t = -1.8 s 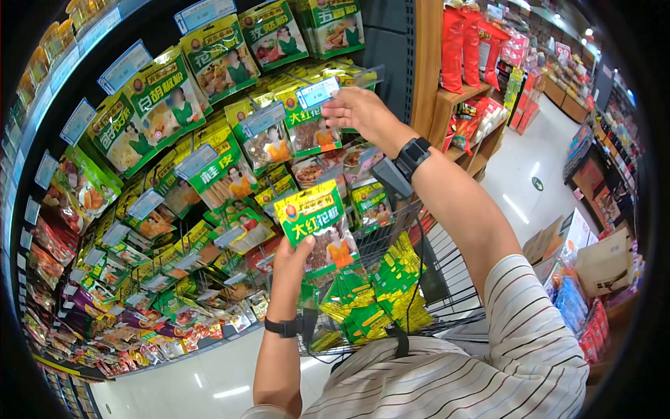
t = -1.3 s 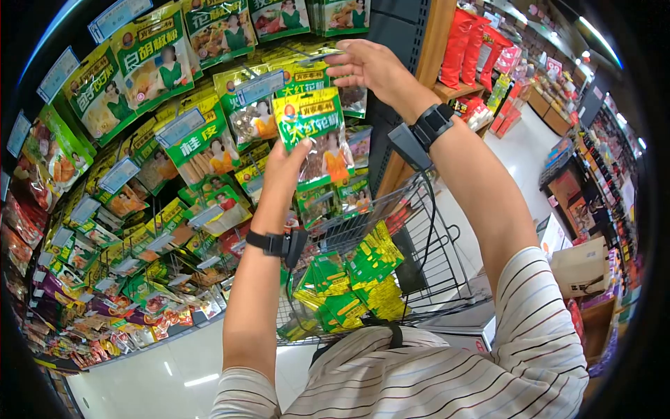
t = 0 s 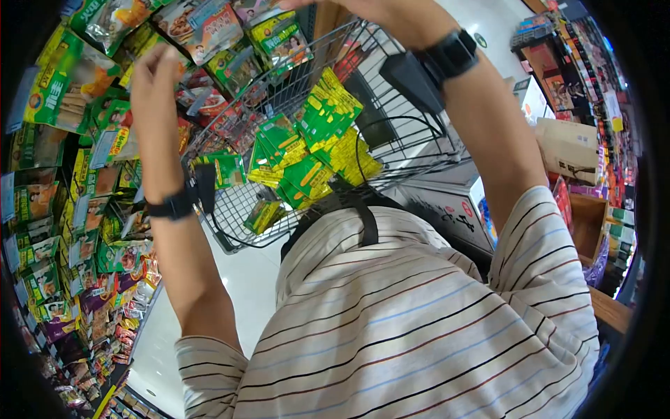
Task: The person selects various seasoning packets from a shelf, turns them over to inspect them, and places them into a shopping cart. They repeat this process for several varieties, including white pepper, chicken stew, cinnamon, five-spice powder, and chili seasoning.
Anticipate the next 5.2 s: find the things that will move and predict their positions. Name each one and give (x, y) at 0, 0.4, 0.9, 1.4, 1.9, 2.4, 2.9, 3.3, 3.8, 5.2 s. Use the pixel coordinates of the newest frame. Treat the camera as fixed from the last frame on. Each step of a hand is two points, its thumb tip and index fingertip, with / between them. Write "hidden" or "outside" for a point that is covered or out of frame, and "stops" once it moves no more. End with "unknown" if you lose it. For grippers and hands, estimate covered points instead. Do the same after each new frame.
green five-spice powder packet: hidden hidden hidden hidden hidden hidden (316, 110) (316, 110) (294, 101) (193, 114)

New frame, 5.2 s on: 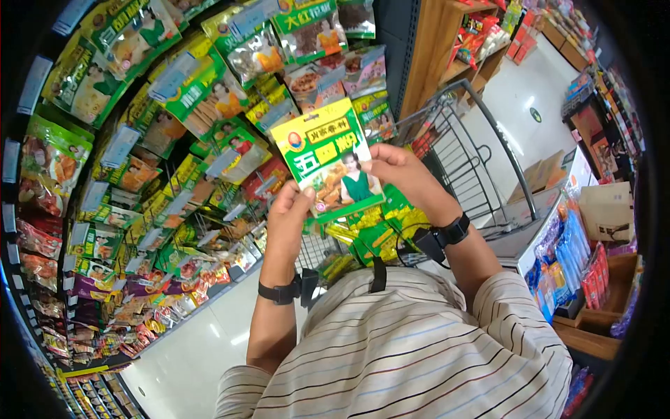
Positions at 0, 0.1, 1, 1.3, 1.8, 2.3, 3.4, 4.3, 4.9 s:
green five-spice powder packet: (329, 160) (327, 155) (337, 123) (347, 32) outside outside outside outside outside
left hand: (312, 190)/(315, 185) (312, 191)/(313, 183) (329, 153)/(329, 139) (334, 55)/(332, 45) outside outside outside outside outside
right hand: (366, 165)/(361, 168) (365, 166)/(357, 165) (381, 129)/(376, 133) (423, 21)/(406, 24) unknown

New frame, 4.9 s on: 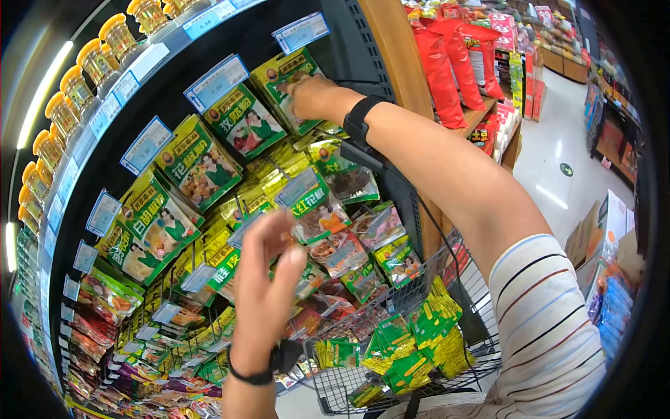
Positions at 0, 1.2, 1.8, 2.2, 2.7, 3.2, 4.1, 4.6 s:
green five-spice powder packet: hidden hidden hidden hidden (428, 322) (429, 319) (385, 355) (371, 369)
left hand: (299, 249)/(281, 215) (319, 369)/(321, 359) (354, 364)/(357, 359) (378, 361)/(379, 359) (344, 390)/(347, 390) (346, 389)/(348, 392) (389, 380)/(379, 356) (367, 380)/(369, 372)
right hand: (296, 106)/(284, 87) (393, 281)/(380, 267) (505, 316)/(496, 310) (531, 322)/(520, 317) (435, 316)/(434, 311) (434, 315)/(433, 311) (401, 365)/(390, 363) (403, 362)/(397, 350)

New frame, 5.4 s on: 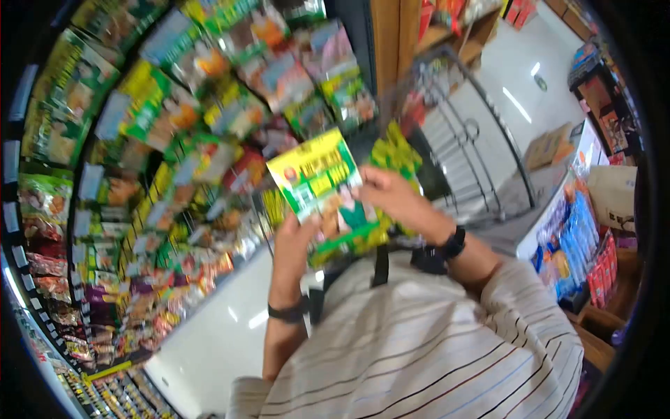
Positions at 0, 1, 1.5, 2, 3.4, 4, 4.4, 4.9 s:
green five-spice powder packet: (323, 193) (320, 22) (260, 49) (248, 54) outside outside hidden hidden
left hand: (318, 220)/(318, 208) (299, 81)/(299, 60) (249, 100)/(310, 53) (222, 100)/(313, 52) outside outside unknown
right hand: (353, 193)/(347, 190) (395, 35)/(375, 37) (297, 192)/(275, 127) (311, 217)/(286, 182) unknown

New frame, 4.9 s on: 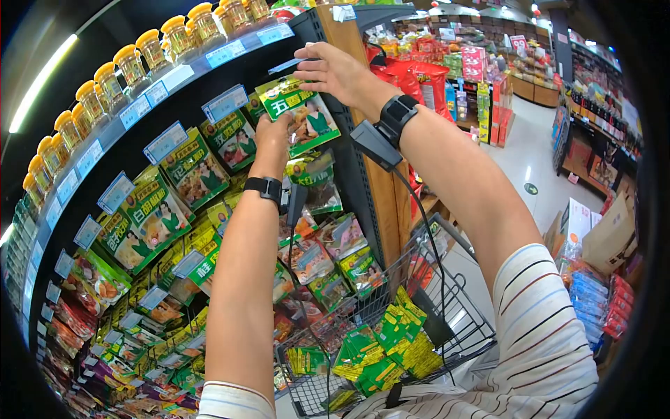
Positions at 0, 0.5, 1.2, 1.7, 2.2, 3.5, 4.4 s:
green five-spice powder packet: (298, 113) (287, 117) stops
green chili seasoning packet: hidden hidden hidden hidden hidden (386, 367) (368, 357)
left hand: (289, 111)/(287, 109) (287, 113)/(289, 113) (338, 313)/(342, 309) (315, 370)/(320, 370) (321, 377)/(326, 382) (333, 370)/(336, 376) (360, 366)/(361, 363)
right hand: (309, 45)/(298, 56) (311, 68)/(300, 80) (411, 251)/(398, 255) (409, 303)/(405, 306) (398, 345)/(395, 342) (397, 363)/(395, 359) (372, 337)/(361, 340)

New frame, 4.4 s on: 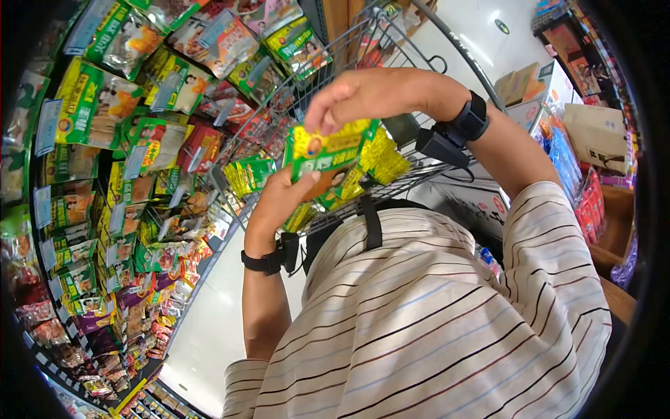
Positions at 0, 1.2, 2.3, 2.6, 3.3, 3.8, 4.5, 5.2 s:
green chili seasoning packet: (328, 159) (264, 151) (252, 166) (248, 167) (217, 160) (222, 164) (247, 171) (213, 157)
left hand: (316, 175)/(317, 170) (261, 198)/(261, 181) (254, 211)/(256, 198) (247, 209)/(246, 191) (224, 200)/(228, 186) (222, 199)/(232, 192) (246, 209)/(252, 196) (217, 203)/(220, 184)
right hand: (332, 123)/(313, 131) (313, 142)/(298, 145) (302, 156)/(290, 158) (297, 157)/(288, 160) (253, 146)/(254, 150) (247, 153)/(248, 153) (272, 159)/(268, 156) (249, 143)/(245, 143)

